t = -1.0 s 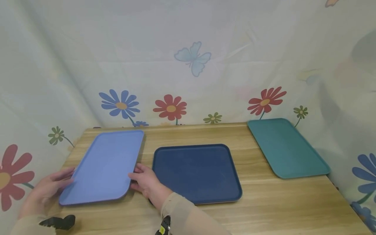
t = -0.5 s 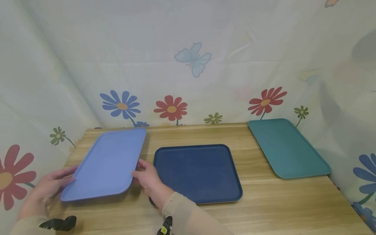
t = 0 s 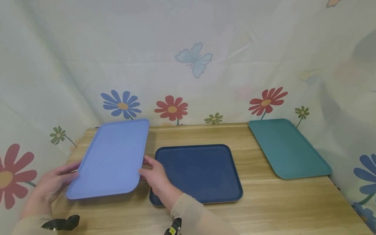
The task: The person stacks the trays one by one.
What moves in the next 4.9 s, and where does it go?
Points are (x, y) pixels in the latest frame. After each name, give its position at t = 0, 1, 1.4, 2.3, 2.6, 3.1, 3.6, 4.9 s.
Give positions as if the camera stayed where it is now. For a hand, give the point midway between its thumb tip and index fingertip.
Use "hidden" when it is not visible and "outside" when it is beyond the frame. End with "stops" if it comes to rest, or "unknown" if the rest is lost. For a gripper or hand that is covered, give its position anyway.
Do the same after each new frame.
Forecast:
light blue tray: (113, 157) (140, 153) (150, 151) (170, 159) (174, 162) stops
right hand: (138, 162) (161, 165) (171, 166) (185, 178) (187, 181) (188, 182) (196, 174) (214, 132)

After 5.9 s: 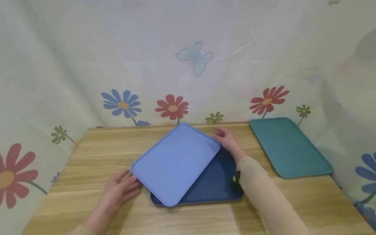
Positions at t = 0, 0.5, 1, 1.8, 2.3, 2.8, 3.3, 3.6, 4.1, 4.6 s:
light blue tray: (176, 163) (176, 163) (177, 162) (182, 156) (187, 154) (191, 160) (195, 165) (196, 167) (196, 170) (196, 171)
left hand: (130, 172) (132, 172) (133, 170) (135, 158) (139, 152) (142, 151) (148, 151) (150, 153) (151, 156) (152, 157)
right hand: (210, 131) (208, 133) (209, 135) (217, 136) (224, 141) (229, 154) (233, 167) (235, 170) (235, 174) (236, 175)

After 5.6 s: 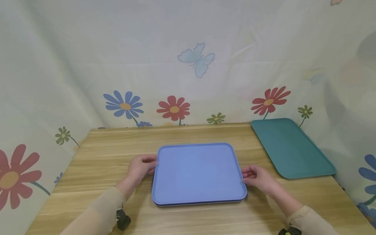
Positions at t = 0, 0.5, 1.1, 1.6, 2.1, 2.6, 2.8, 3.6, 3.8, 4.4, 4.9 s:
teal green tray: (291, 148) (291, 148) (291, 148) (291, 148) (291, 148) (291, 148) (291, 148) (289, 149) (286, 149) (280, 151) (272, 152)
left hand: (155, 159) (154, 162) (152, 158) (157, 158) (169, 159) (176, 162) (177, 162) (183, 162) (189, 161) (212, 163) (219, 156)
right hand: (237, 176) (237, 175) (248, 165) (258, 156) (261, 151) (261, 149) (262, 148) (258, 153) (257, 155) (256, 161) (256, 167)

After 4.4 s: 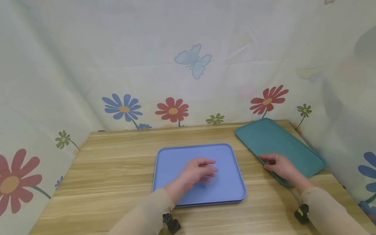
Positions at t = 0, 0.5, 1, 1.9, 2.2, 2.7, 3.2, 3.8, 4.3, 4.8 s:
teal green tray: (278, 150) (271, 152) (270, 152) (277, 152) (282, 154) (287, 159) stops
left hand: (210, 164) (218, 157) (222, 150) (228, 151) (232, 151) (239, 152) (247, 155) (246, 153) (245, 149) (245, 149)
right hand: (255, 161) (256, 167) (260, 169) (280, 173) (287, 178) (296, 182) (299, 174) (316, 155) (327, 152) (323, 154)

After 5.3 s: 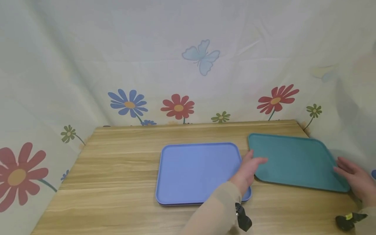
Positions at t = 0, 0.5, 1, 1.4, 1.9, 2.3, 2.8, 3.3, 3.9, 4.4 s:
teal green tray: (295, 162) (296, 162) (298, 162) (299, 159) (301, 158) (301, 159) (291, 157) (279, 157) (267, 155) (257, 154)
left hand: (255, 153) (255, 154) (253, 155) (253, 154) (252, 154) (248, 156) (238, 154) (228, 156) (216, 157) (207, 155)
right hand: (332, 159) (334, 164) (337, 162) (343, 161) (345, 157) (342, 158) (334, 156) (322, 156) (306, 153) (295, 153)

